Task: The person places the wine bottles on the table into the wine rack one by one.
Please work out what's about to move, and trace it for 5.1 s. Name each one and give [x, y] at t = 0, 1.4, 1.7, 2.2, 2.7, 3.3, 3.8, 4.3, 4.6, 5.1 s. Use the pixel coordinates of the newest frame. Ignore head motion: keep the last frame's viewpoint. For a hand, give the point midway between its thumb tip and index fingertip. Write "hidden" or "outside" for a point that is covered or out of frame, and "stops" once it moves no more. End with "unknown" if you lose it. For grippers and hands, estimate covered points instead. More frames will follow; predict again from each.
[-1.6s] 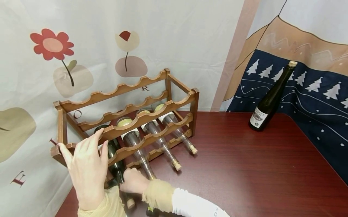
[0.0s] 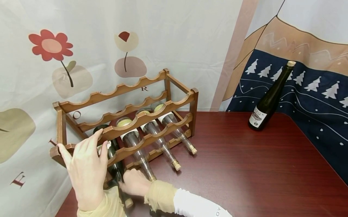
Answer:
right hand: [118, 185] [118, 185] [118, 185] [118, 183] [144, 152] [217, 111] [266, 93] [277, 85] [278, 79] [274, 77]

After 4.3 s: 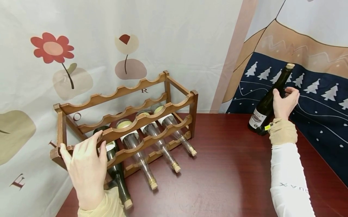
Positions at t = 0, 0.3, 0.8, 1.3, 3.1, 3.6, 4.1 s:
dark green wine bottle with white label and cork: [269, 103] [269, 103] [269, 103] [269, 103] [267, 107] [267, 108] [265, 112]
right hand: [277, 87] [277, 81] [273, 79] [273, 80] [273, 85] stops

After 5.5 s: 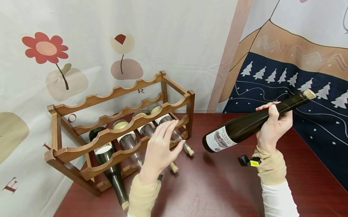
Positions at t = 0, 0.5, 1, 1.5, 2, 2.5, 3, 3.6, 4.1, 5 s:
dark green wine bottle with white label and cork: [245, 127] [239, 132] [232, 137] [227, 138] [222, 140] [218, 139] [214, 135] [207, 134] [205, 133] [204, 138]
left hand: [176, 131] [200, 143] [205, 148] [204, 148] [199, 147] [195, 146] [190, 144] [186, 141] stops
right hand: [269, 104] [266, 111] [261, 117] [255, 119] [250, 120] [244, 119] [237, 116] [233, 126] [235, 125] [227, 132]

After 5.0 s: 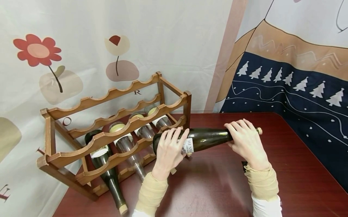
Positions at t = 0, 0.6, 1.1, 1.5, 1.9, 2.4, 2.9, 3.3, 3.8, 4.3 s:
dark green wine bottle with white label and cork: [201, 139] [202, 141] [203, 142] [206, 139] [209, 138] [212, 133] [211, 130] [208, 129] [201, 127] [194, 127]
left hand: [182, 141] [180, 137] [184, 141] [188, 142] [176, 131] [142, 122] [132, 121] stops
right hand: [224, 133] [227, 140] [230, 142] [233, 141] [235, 140] [239, 140] [238, 139] [234, 137] [225, 139] [215, 142]

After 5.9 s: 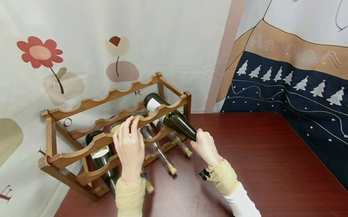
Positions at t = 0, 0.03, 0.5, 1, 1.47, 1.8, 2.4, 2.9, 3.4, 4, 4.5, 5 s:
dark green wine bottle with white label and cork: [175, 120] [174, 119] [170, 117] [167, 114] stops
right hand: [191, 141] [190, 141] [183, 138] [177, 134] [174, 131] stops

